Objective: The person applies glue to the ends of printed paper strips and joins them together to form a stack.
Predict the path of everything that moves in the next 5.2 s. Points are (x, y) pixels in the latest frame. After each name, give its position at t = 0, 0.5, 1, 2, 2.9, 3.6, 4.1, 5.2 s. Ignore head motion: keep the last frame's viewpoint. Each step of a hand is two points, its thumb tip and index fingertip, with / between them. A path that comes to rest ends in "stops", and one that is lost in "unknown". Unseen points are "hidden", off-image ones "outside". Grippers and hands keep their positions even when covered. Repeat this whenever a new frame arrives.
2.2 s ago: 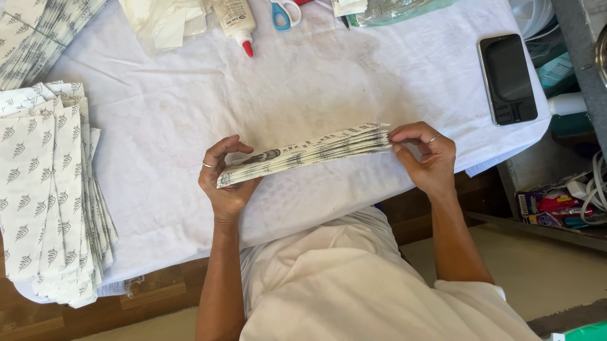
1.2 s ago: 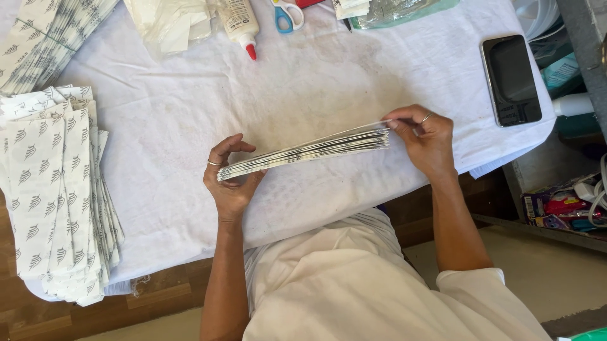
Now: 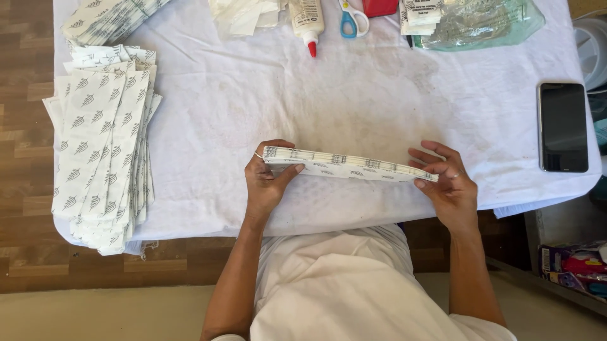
stack of folded printed paper strips: (349, 164) (366, 261) (359, 269) (342, 290) hidden hidden hidden hidden
loose pile of leaf-print paper strips: (102, 152) (102, 152) (102, 152) (102, 152) (114, 148) (149, 154) (159, 153) (164, 157)
tapered leaf-print paper strip: hidden hidden hidden hidden hidden hidden (330, 117) (332, 137)
left hand: (304, 166)/(291, 147) (370, 291)/(356, 223) (399, 327)/(371, 327) (333, 282)/(330, 284) (88, 150)/(53, 125) (265, 131)/(211, 113) (245, 143)/(221, 120) (336, 213)/(337, 209)
right hand: (413, 179)/(419, 173) (429, 261)/(448, 226) (383, 327)/(394, 314) (427, 255)/(429, 240) outside (338, 133)/(328, 115) (337, 210)/(330, 187) (347, 212)/(352, 211)

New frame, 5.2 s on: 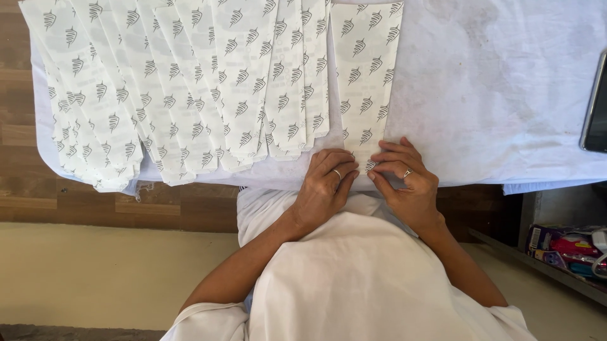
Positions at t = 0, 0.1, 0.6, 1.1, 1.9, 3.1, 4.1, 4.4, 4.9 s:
tapered leaf-print paper strip: (365, 83) (364, 86) (390, 83) (476, 70) (469, 82) (565, 75) (578, 81) (569, 87) (569, 87)
tapered leaf-print paper strip: hidden hidden hidden (396, 76) (381, 87) (471, 80) (507, 78) (511, 86) (511, 86)
tapered leaf-print paper strip: hidden hidden hidden (346, 67) (309, 69) (309, 69) (309, 69) (309, 69) (391, 87)
left hand: (357, 169)/(358, 166) (352, 169)/(357, 166) (344, 145)/(338, 117) (373, 169)/(373, 141) (368, 179)/(365, 171) (455, 165)/(482, 146) (498, 162)/(521, 141) (487, 152)/(510, 135) (383, 129)/(390, 112)
right hand: (368, 170)/(373, 170) (370, 170)/(375, 169) (383, 170)/(377, 156) (423, 161)/(417, 146) (380, 179)/(380, 175) (519, 162)/(526, 143) (557, 158)/(557, 140) (563, 159)/(571, 147) (428, 168)/(425, 156)

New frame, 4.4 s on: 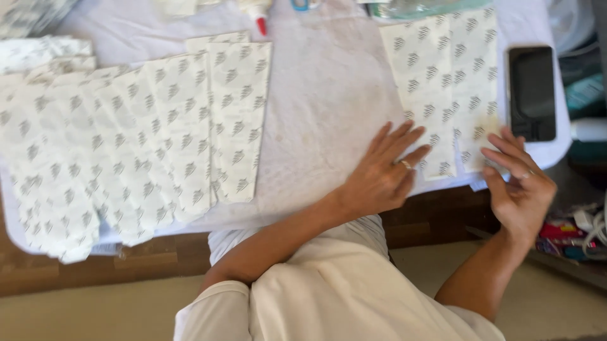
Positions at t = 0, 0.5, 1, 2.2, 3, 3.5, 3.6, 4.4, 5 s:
tapered leaf-print paper strip: (474, 90) (474, 90) (474, 90) (474, 90) (489, 94) (479, 95) stops
tapered leaf-print paper strip: (237, 118) (317, 121) (327, 123) (331, 117) (384, 104) (381, 114) stops
tapered leaf-print paper strip: hidden (255, 117) (255, 117) (255, 117) (255, 117) (249, 121) (252, 120) (311, 123) (313, 120)
left hand: (413, 167)/(428, 149) (318, 161)/(318, 145) (313, 208)/(301, 182) (331, 195)/(339, 176) (393, 182)/(408, 153) (254, 166)/(259, 150) (273, 176)/(272, 170) (319, 208)/(317, 203) (313, 201)/(323, 179)
right hand: (485, 162)/(487, 151) (358, 193)/(349, 184) (340, 208)/(339, 192) (357, 193)/(351, 186) (446, 174)/(449, 158) (447, 173)/(448, 162) (425, 172)/(427, 162) (329, 208)/(330, 204) (351, 197)/(339, 193)

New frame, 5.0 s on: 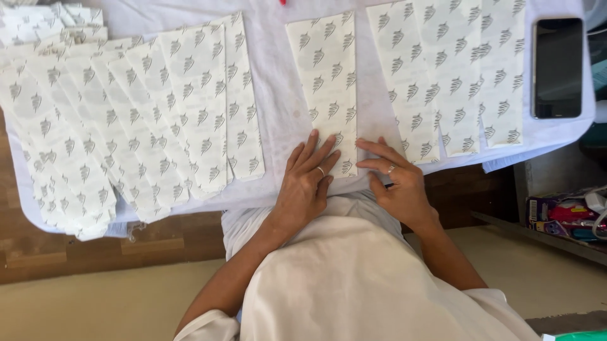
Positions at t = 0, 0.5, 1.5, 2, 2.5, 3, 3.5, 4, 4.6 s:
tapered leaf-print paper strip: (328, 93) (368, 82) (374, 83) stops
tapered leaf-print paper strip: (242, 99) (242, 99) (326, 84) (325, 91) (325, 93) (327, 94) (334, 93) stops
tapered leaf-print paper strip: (199, 107) (199, 107) (199, 107) (199, 107) (199, 107) (212, 106) (283, 107) (277, 102) (284, 102)
left hand: (328, 175)/(340, 152) (371, 163)/(383, 141) (344, 144)/(354, 125) (335, 181)/(332, 170) (334, 171)/(332, 168) (232, 151)/(222, 137) (300, 150)/(304, 129) (308, 188)/(301, 175) (298, 177)/(295, 173)
right hand: (367, 170)/(356, 164) (418, 156)/(419, 136) (378, 164)/(375, 148) (344, 180)/(344, 171) (345, 171)/(350, 170) (354, 170)/(340, 162) (356, 171)/(339, 161) (313, 189)/(306, 174) (311, 177)/(315, 177)

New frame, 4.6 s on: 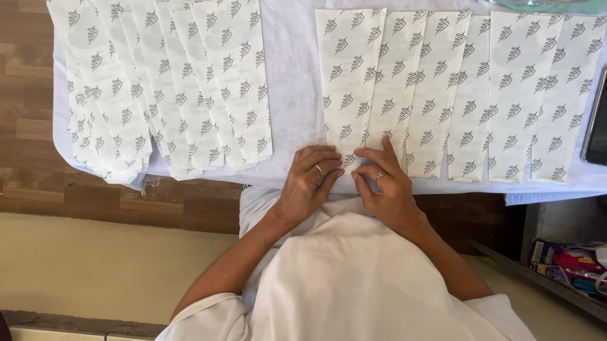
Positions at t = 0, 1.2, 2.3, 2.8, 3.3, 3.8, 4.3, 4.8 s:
tapered leaf-print paper strip: (239, 78) (278, 93) (299, 90) (301, 92) (305, 92) (296, 92) stops
tapered leaf-print paper strip: hidden (221, 88) (221, 88) (213, 89) (258, 91) stops
left hand: (343, 168)/(342, 164) (313, 168)/(313, 148) (302, 173)/(301, 169) (248, 159)/(254, 138) (279, 165)/(279, 140) (262, 180)/(261, 173) (258, 178)/(258, 175) (261, 171)/(259, 168)
right hand: (354, 171)/(358, 172) (358, 175)/(340, 164) (309, 174)/(314, 172) (318, 171)/(308, 161) (318, 171)/(302, 160) (269, 180)/(272, 172) (272, 176)/(274, 173) (275, 170)/(277, 171)

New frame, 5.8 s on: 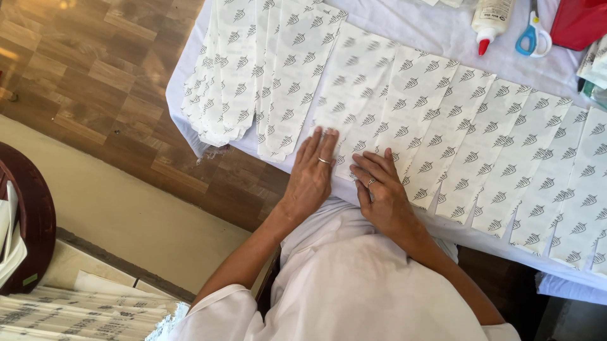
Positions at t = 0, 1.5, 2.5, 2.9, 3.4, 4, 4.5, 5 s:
loose pile of leaf-print paper strips: (256, 71) (256, 71) (251, 65) (243, 46) (223, 71) stops
tapered leaf-print paper strip: hidden hidden hidden hidden (301, 57) (310, 82) stops
left hand: (335, 158)/(336, 131) (319, 161)/(315, 151) (268, 114)/(255, 105) (218, 88)/(211, 83) (280, 102)/(278, 97) (291, 139)/(290, 137) (277, 153)/(279, 148) (276, 151)/(278, 148)
right hand: (358, 181)/(351, 166) (324, 168)/(328, 166) (325, 169)/(324, 162) (325, 169)/(324, 162) (324, 169)/(324, 161) (318, 161)/(312, 151) (288, 161)/(293, 153) (288, 158)/(292, 155)

